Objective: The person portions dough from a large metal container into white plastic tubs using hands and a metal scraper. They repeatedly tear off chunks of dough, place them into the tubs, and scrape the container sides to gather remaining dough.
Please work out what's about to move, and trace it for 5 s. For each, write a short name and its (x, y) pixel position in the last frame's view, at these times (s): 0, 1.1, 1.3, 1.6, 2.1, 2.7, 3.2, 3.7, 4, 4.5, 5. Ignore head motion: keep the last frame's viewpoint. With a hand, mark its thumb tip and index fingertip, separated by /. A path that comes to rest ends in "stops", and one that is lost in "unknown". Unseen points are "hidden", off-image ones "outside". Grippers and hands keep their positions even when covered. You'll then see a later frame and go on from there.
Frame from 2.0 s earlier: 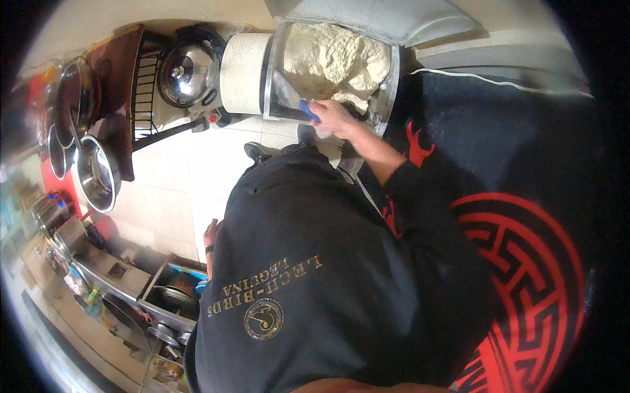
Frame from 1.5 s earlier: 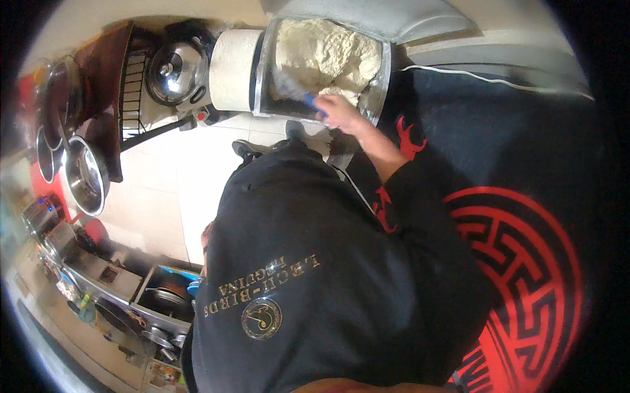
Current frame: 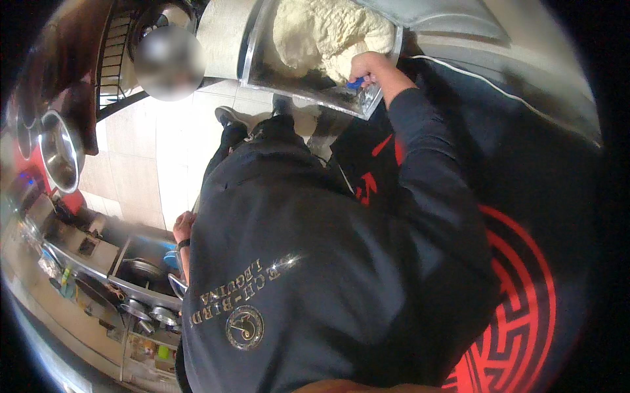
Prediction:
metal scraper with blue handle: (356, 84) (357, 87) (355, 80) (352, 69) (344, 47) (184, 86) (151, 152) (152, 162) (128, 169) (91, 161) (86, 76)
mass of pale dough: (330, 35) (335, 33) (332, 37) (334, 34) (324, 36) (324, 36) (331, 26) (336, 31) (315, 34) (324, 35) (324, 35)
left hand: (189, 215)/(191, 215) (199, 208)/(201, 211) (197, 203)/(199, 205) (206, 209)/(204, 203) (208, 204)/(206, 198) (198, 101)/(210, 102) (159, 159)/(166, 159) (166, 171)/(170, 165) (148, 173)/(152, 164) (109, 163)/(118, 152) (96, 185)/(105, 176)
right hand: (351, 84)/(359, 84) (365, 78)/(364, 74) (356, 76)/(355, 73) (340, 84)/(341, 82) (381, 47)/(388, 55) (215, 111)/(211, 108) (308, 43)/(315, 36) (312, 48)/(316, 45) (315, 48)/(318, 48) (119, 169)/(124, 164) (102, 69)/(106, 74)

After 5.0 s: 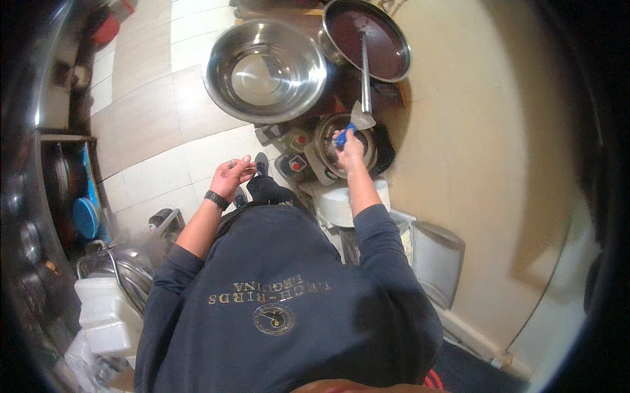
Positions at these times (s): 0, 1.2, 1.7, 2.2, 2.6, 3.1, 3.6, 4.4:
metal scraper with blue handle: (356, 123) (350, 105) stops
large shiny steel basin: (264, 72) (260, 75) (256, 69) (263, 62) (264, 48) (268, 48) (268, 49) (261, 52)
long-handled metal ladle: (365, 74) (371, 68) (375, 77) (379, 83) (367, 72) (377, 69) (392, 90) (371, 75)
left hand: (249, 158)/(252, 163) (218, 86)/(217, 92) (215, 81)/(215, 87) (223, 80)/(227, 85) (224, 64)/(228, 69) (231, 65)/(236, 74) (236, 69)/(239, 78) (230, 76)/(234, 80)
right hand: (351, 129)/(343, 131) (375, 107)/(383, 94) (388, 116)/(394, 107) (404, 130)/(405, 115) (391, 120)/(393, 112) (385, 103)/(391, 97) (401, 124)/(405, 119) (393, 118)/(393, 111)

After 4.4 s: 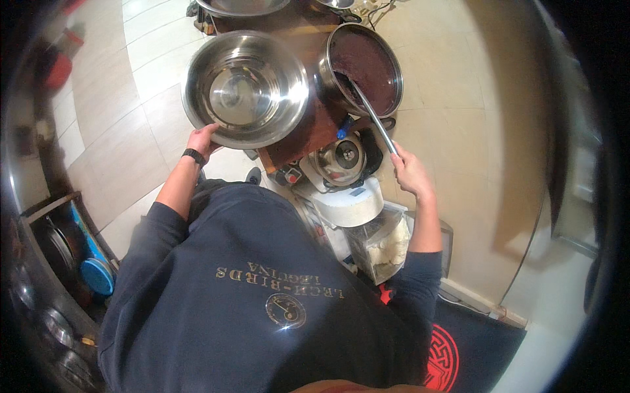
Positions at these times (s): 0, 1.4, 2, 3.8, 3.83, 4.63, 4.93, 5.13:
large shiny steel basin: (245, 89) (158, 106) (139, 121) (36, 195) (33, 197) (23, 189) (34, 129) (47, 91)
long-handled metal ladle: (373, 116) (375, 130) (371, 100) hidden hidden (348, 108) stops
left hand: (216, 124)/(221, 125) (139, 155)/(141, 150) (136, 173)/(137, 168) (51, 219)/(53, 214) (48, 221)/(50, 216) (29, 224)/(30, 220) (31, 173)/(33, 172) (36, 137)/(39, 133)
right hand: (396, 157)/(394, 145) (400, 173)/(398, 164) (383, 137)/(382, 127) (164, 39)/(165, 37) (150, 45)/(148, 45) (142, 147)/(147, 154) (178, 174)/(186, 173) (176, 144)/(179, 150)

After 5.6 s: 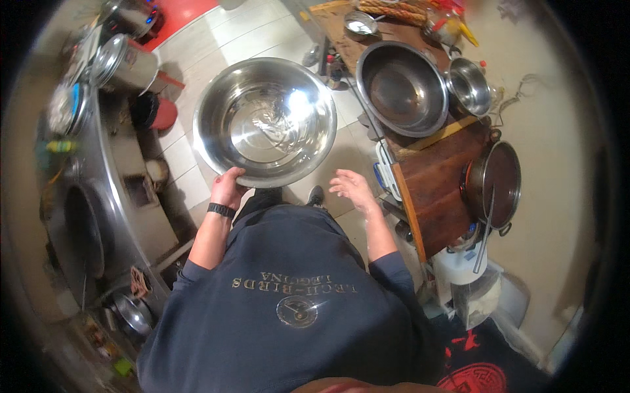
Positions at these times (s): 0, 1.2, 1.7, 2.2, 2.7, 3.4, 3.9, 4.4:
large shiny steel basin: (264, 122) (404, 42) (427, 78) (190, 102) (125, 235) (205, 346) (232, 376) (220, 387)
left hand: (241, 171)/(244, 167) (401, 70)/(391, 42) (353, 109)/(354, 102) (189, 194)/(190, 197) (144, 255)/(150, 250) (207, 341)/(206, 340) (227, 376)/(229, 371) (175, 329)/(176, 329)
right hand: (341, 178)/(336, 173) (370, 95)/(369, 92) (385, 94)/(377, 91) (253, 107)/(255, 109) (136, 189)/(141, 188) (127, 249)/(133, 249) (158, 219)/(162, 214) (147, 230)/(151, 226)

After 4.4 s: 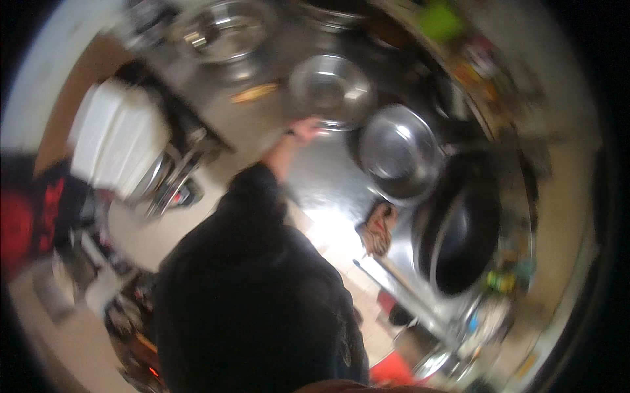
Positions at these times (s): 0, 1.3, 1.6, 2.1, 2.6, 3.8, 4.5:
cream-white plastic tub: (108, 133) (102, 140) (103, 133) (106, 137) (115, 121) (289, 111) (286, 103)
white plastic tub: hidden (106, 168) (97, 162) (82, 174) hidden (226, 127) (205, 120)
small steel bowl: (330, 91) (353, 66) stops
left hand: (323, 133)/(322, 126) (82, 191)/(89, 189) (79, 181)/(88, 173) (80, 181)/(87, 172) (71, 183)/(73, 170) (211, 89)/(223, 94) (191, 137)/(190, 127)
right hand: (361, 307)/(359, 303) (204, 168)/(210, 167) (135, 111)/(139, 101) (109, 104)/(119, 95) (168, 105)/(173, 99) (248, 189)/(244, 178) (282, 170)/(280, 173)

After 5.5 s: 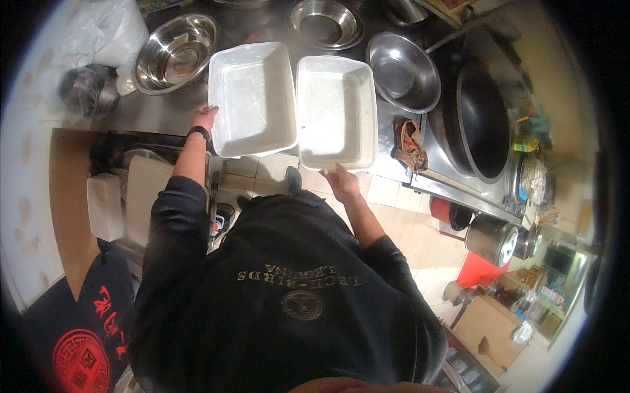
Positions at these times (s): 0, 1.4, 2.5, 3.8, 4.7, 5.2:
cream-white plastic tub: (337, 113) (335, 102) (252, 181) hidden hidden hidden
left hand: (219, 107)/(214, 105) (269, 314)/(264, 313) (253, 315)/(258, 313) (213, 348)/(219, 347) (187, 311)/(191, 310) (181, 349)/(185, 345)
right hand: (333, 169)/(330, 171) (307, 111)/(309, 110) (234, 243)/(236, 242) (139, 367)/(145, 366) (150, 340)/(151, 341) (148, 341)/(149, 341)

